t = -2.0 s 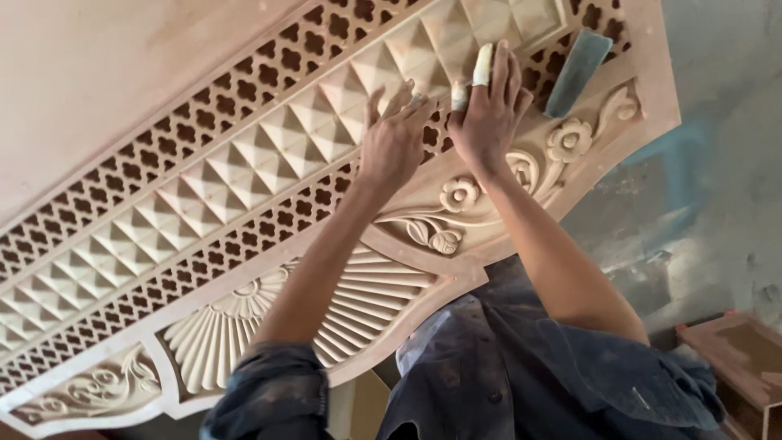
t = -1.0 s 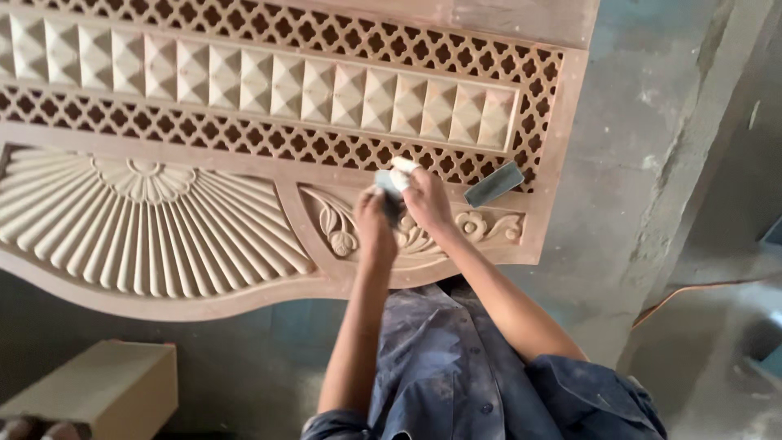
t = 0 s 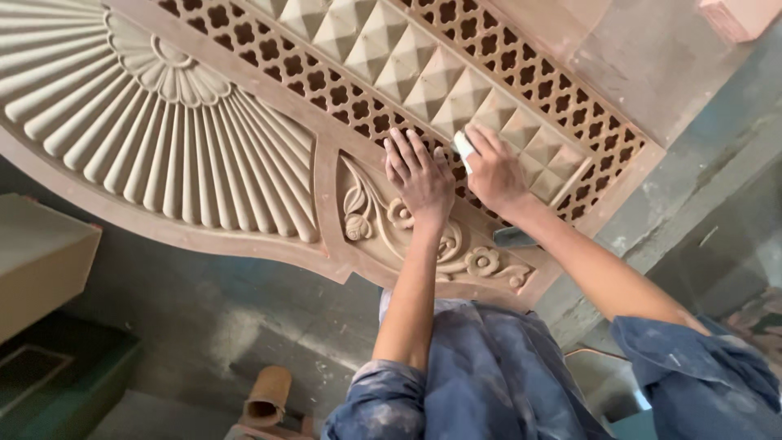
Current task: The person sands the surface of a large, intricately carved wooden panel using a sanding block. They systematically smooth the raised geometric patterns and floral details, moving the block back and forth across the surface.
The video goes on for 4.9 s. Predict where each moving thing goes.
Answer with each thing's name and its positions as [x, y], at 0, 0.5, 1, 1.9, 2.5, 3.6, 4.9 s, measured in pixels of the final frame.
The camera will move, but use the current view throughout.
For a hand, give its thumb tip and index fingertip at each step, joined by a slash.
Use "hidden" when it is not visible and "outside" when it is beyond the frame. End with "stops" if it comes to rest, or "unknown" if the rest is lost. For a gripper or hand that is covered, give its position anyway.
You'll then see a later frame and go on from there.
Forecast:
small folded grey sandpaper piece: [462, 142] [482, 125] [485, 119] [504, 114] [512, 112] [510, 111] [499, 126]
left hand: [437, 146]/[407, 126] [448, 145]/[420, 126] [451, 144]/[424, 126] stops
right hand: [475, 155]/[465, 138] [488, 134]/[487, 125] [500, 148]/[490, 118] [499, 138]/[497, 121] [509, 139]/[502, 128] [507, 135]/[505, 122] [516, 132]/[505, 114]

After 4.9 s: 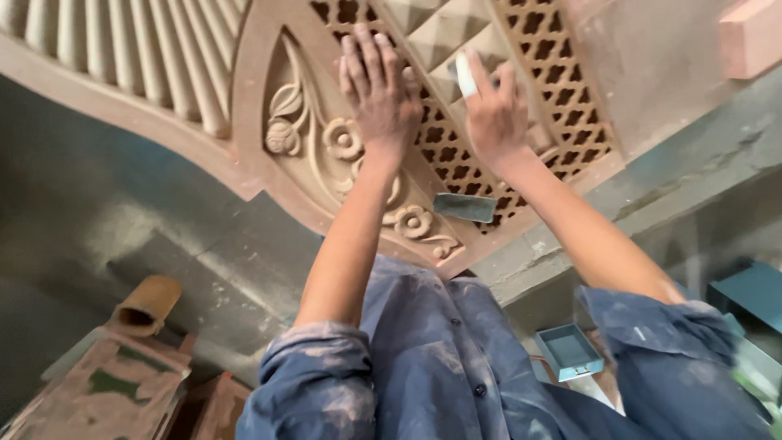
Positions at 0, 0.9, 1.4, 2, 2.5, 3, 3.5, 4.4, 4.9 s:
small folded grey sandpaper piece: [462, 70] [466, 103] [470, 95] [477, 87] [487, 81] [504, 83] [500, 87] [482, 81] [476, 98]
left hand: [402, 65]/[378, 33] [400, 70]/[375, 37] [399, 70]/[373, 36] [401, 72]/[380, 41] [400, 73]/[378, 44] [412, 83]/[378, 48] stops
right hand: [477, 84]/[472, 58] [483, 103]/[490, 98] [473, 117]/[477, 95] [472, 116]/[469, 110] [472, 114]/[472, 103] [482, 113]/[479, 96] [476, 111]/[479, 92] [468, 108]/[463, 94] [473, 110]/[467, 88]

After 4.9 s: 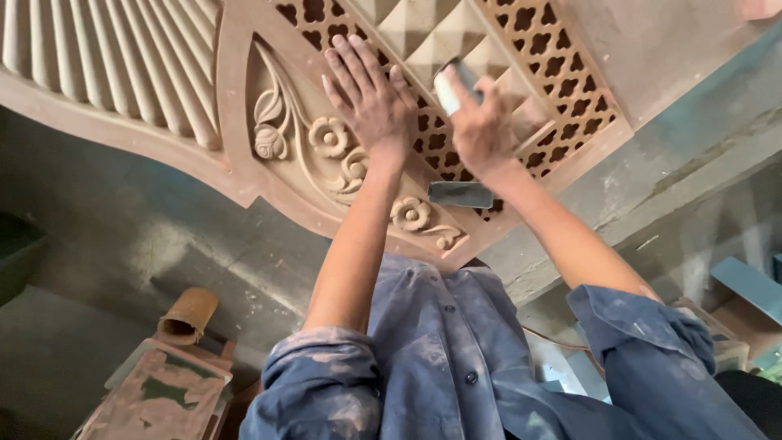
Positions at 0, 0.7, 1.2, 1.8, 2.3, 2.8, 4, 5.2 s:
small folded grey sandpaper piece: [458, 76] [479, 43] [485, 50] [465, 85] [470, 88] [459, 88] [493, 57] [474, 52]
right hand: [458, 89]/[448, 67] [475, 74]/[466, 52] [477, 75]/[467, 46] [458, 101]/[459, 66] [470, 113]/[459, 87] [462, 98]/[453, 68] [492, 81]/[483, 61] [434, 83]/[464, 42]

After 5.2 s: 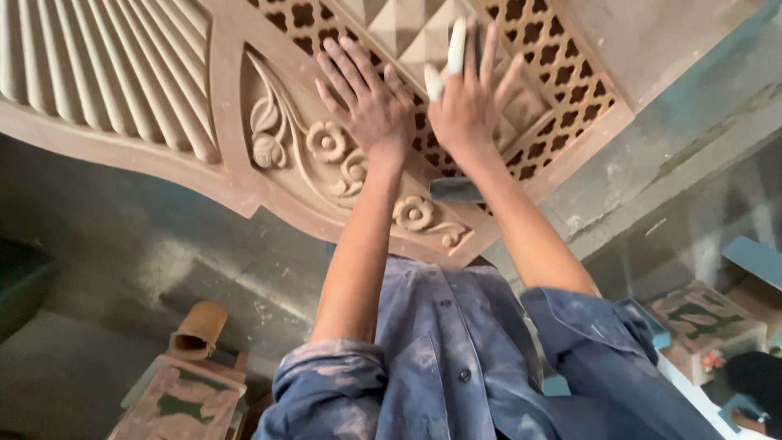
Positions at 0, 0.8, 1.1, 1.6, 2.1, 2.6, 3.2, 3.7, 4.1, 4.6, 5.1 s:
small folded grey sandpaper piece: [472, 43] [451, 76] [440, 78] [443, 79] [466, 69] [469, 78] [467, 157] [484, 217] [458, 223] [497, 160] [520, 114]
left hand: [385, 65]/[343, 41] [383, 70]/[343, 45] [380, 69]/[339, 44] [380, 69]/[339, 45] [381, 70]/[340, 46] [380, 68]/[338, 42] [455, 145]/[444, 134] [488, 233]/[476, 190] [454, 221]/[454, 202] [500, 171]/[483, 147] [512, 117]/[523, 106]
right hand: [433, 77]/[460, 33] [426, 96]/[441, 59] [447, 104]/[451, 97] [436, 105]/[440, 70] [437, 106]/[443, 87] [457, 124]/[455, 97] [482, 178]/[488, 144] [491, 221]/[496, 177] [465, 238]/[465, 210] [538, 182]/[513, 173] [561, 141]/[540, 112]

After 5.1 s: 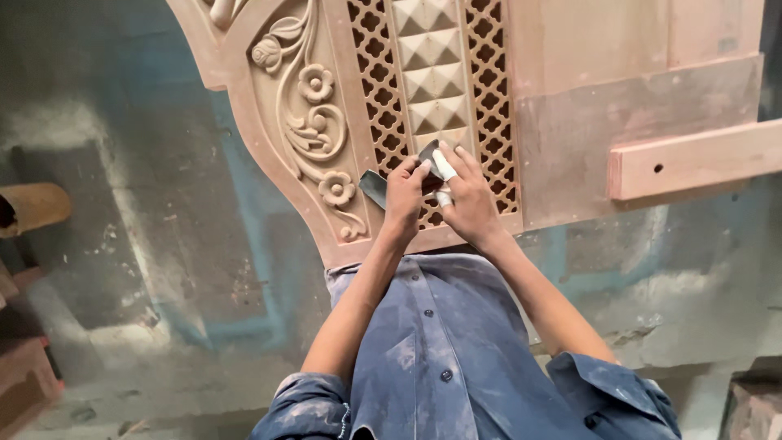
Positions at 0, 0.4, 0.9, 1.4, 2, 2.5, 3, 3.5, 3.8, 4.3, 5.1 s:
small folded grey sandpaper piece: [430, 156] [456, 131] [431, 137] [461, 128] [448, 140] [455, 133] [441, 139] [458, 131] [460, 133] [428, 135] [436, 131]
left hand: [425, 161]/[437, 160] [399, 137]/[400, 132] [405, 131]/[401, 121] [397, 134]/[396, 123] [396, 143]/[394, 124] stops
right hand: [443, 189]/[441, 155] [454, 149]/[439, 129] [444, 146]/[439, 124] [436, 146]/[436, 127] [442, 163]/[434, 142] [438, 152]/[438, 138] [446, 154]/[446, 131] [440, 154]/[443, 127] [435, 145]/[438, 124] [429, 149]/[423, 128] [430, 147]/[431, 129]

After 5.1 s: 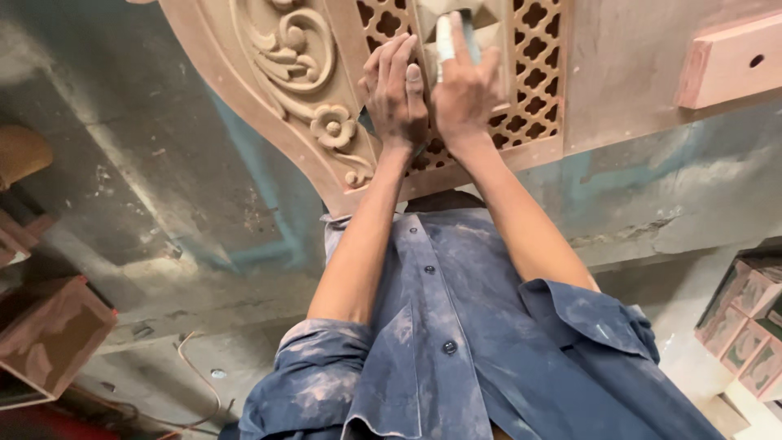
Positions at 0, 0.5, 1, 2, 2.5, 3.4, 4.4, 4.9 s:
small folded grey sandpaper piece: [462, 33] [451, 37] [460, 46] [443, 30] [494, 38] [452, 8] outside [386, 48]
left hand: [413, 67]/[410, 39] [416, 64]/[411, 35] [413, 65]/[410, 37] [412, 65]/[409, 38] [410, 66]/[408, 39] outside outside outside
right hand: [455, 57]/[455, 30] [447, 63]/[437, 37] [451, 60]/[458, 22] [452, 54]/[446, 24] [478, 69]/[474, 34] [437, 5]/outside outside [362, 61]/[398, 32]

